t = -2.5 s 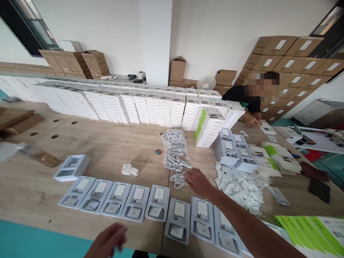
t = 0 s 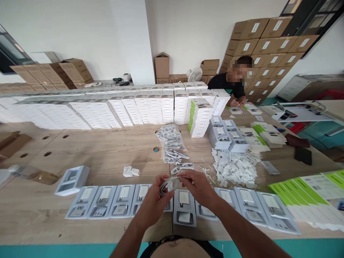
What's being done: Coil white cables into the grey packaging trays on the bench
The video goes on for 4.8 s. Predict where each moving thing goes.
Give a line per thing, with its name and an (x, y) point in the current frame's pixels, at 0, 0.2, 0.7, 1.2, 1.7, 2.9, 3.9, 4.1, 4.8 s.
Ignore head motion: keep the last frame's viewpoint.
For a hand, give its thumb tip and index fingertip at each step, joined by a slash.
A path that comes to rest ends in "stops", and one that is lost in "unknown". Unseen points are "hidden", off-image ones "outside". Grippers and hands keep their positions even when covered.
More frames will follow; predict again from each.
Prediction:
white coiled cable: (169, 186) (171, 192) (171, 189) (170, 195) (165, 215) (75, 214) stops
left hand: (173, 191)/(171, 181) (172, 189)/(174, 193) (169, 190)/(174, 188) (170, 194)/(174, 192) (159, 217)/(164, 213) (67, 223)/(72, 215) (70, 224)/(80, 216) (70, 224)/(77, 214) (121, 214)/(125, 210)
right hand: (181, 178)/(176, 172) (181, 181)/(176, 182) (176, 181)/(176, 185) (176, 190)/(176, 181) (166, 212)/(167, 211) (82, 210)/(83, 212) (96, 202)/(96, 201) (156, 175)/(156, 176) (182, 168)/(184, 166)

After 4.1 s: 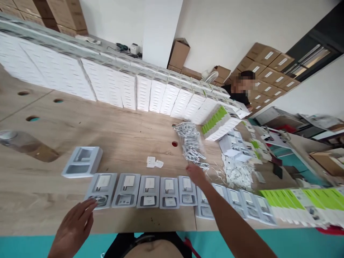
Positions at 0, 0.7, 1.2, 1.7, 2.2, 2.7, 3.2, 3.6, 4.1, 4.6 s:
white coiled cable: (204, 166) (208, 163) (161, 186) (159, 190) (156, 190) (159, 184) (157, 190) (156, 188) (153, 188) (143, 204)
left hand: (94, 215)/(101, 204) (173, 209)/(172, 204) (162, 197)/(162, 199) (158, 184)/(156, 196) (154, 187)/(156, 191) (159, 189)/(160, 184) (157, 187)/(158, 188) (156, 189)/(158, 184) (156, 190)/(157, 184) (125, 207)/(126, 198)
right hand: (187, 170)/(185, 171) (211, 167)/(211, 166) (164, 188)/(165, 193) (169, 186)/(171, 187) (165, 184)/(162, 187) (173, 184)/(171, 180) (169, 184)/(166, 186) (164, 185)/(164, 188) (159, 188)/(161, 187) (150, 202)/(150, 201)

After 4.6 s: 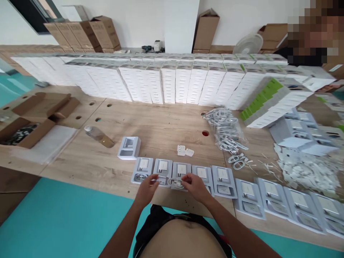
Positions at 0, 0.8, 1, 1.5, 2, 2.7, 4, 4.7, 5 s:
white coiled cable: (176, 183) (163, 179) (162, 180) (162, 182) (160, 180) stops
white coiled cable: (236, 158) (236, 158) (236, 158) (236, 158) (236, 158) (239, 147) (203, 178) (203, 173) (199, 177)
left hand: (162, 183)/(162, 177) (160, 185)/(160, 186) (159, 185)/(158, 186) (159, 187)/(162, 180) (158, 190)/(166, 183) (175, 181)/(177, 171) (198, 172)/(193, 182) (198, 176)/(200, 170) (196, 179)/(198, 178)
right hand: (183, 183)/(183, 182) (171, 178)/(169, 178) (168, 178)/(167, 179) (166, 181)/(165, 182) (243, 159)/(240, 157) (244, 148)/(240, 146) (210, 171)/(209, 175) (216, 179)/(207, 164) (206, 174)/(201, 174)

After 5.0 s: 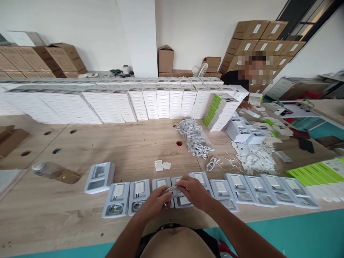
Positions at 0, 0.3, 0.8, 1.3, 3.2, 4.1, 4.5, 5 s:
white coiled cable: (173, 191) (169, 189) (169, 189) (168, 198) (162, 201) stops
white coiled cable: (211, 165) (211, 165) (211, 165) (211, 165) (212, 161) (173, 181) (170, 182) (173, 177)
left hand: (171, 194)/(173, 192) (165, 191)/(170, 192) (167, 190)/(171, 187) (165, 198)/(171, 194) (162, 194)/(164, 192) (169, 178)/(168, 188) (167, 178)/(170, 184) (168, 177)/(171, 184)
right hand: (179, 185)/(175, 187) (176, 187)/(177, 191) (173, 185)/(173, 189) (172, 198)/(172, 197) (210, 158)/(212, 160) (180, 176)/(181, 179) (174, 174)/(175, 178) (174, 174)/(174, 178)

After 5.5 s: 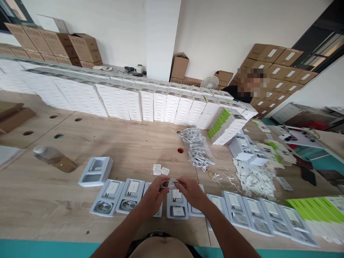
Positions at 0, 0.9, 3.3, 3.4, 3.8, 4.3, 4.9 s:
white coiled cable: (169, 184) (166, 187) (175, 207) (175, 207) (175, 207) (175, 207) hidden
white coiled cable: hidden hidden (214, 162) (215, 162) (210, 174) (234, 184) (218, 185)
left hand: (168, 187)/(169, 178) (166, 186)/(169, 191) unknown
right hand: (178, 183)/(174, 183) (172, 181)/(171, 185) (220, 168)/(220, 167) (219, 168)/(220, 167) (211, 180)/(213, 183) (239, 185)/(237, 187) (217, 192)/(220, 199)

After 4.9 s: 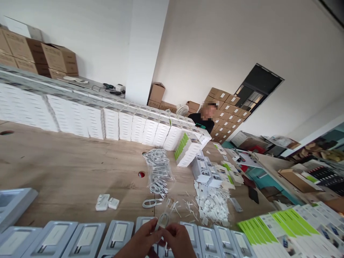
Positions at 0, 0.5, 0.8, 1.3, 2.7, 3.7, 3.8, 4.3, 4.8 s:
white coiled cable: (163, 219) (158, 230) (161, 217) (165, 220) (153, 230) (160, 241) (152, 250) (147, 256) (145, 254)
left hand: (166, 230)/(165, 232) (155, 229)/(153, 233) (156, 217)/(154, 230) (162, 212)/(160, 224) (150, 235)/(150, 237) (143, 236)/(143, 230) (137, 241)/(139, 236) outside outside
right hand: (162, 229)/(166, 238) (167, 229)/(167, 231) (167, 223)/(165, 229) (169, 214)/(167, 214) (162, 226)/(162, 228) (166, 238)/(166, 239) (160, 243)/(160, 246) (153, 257)/outside (161, 215)/(158, 213)

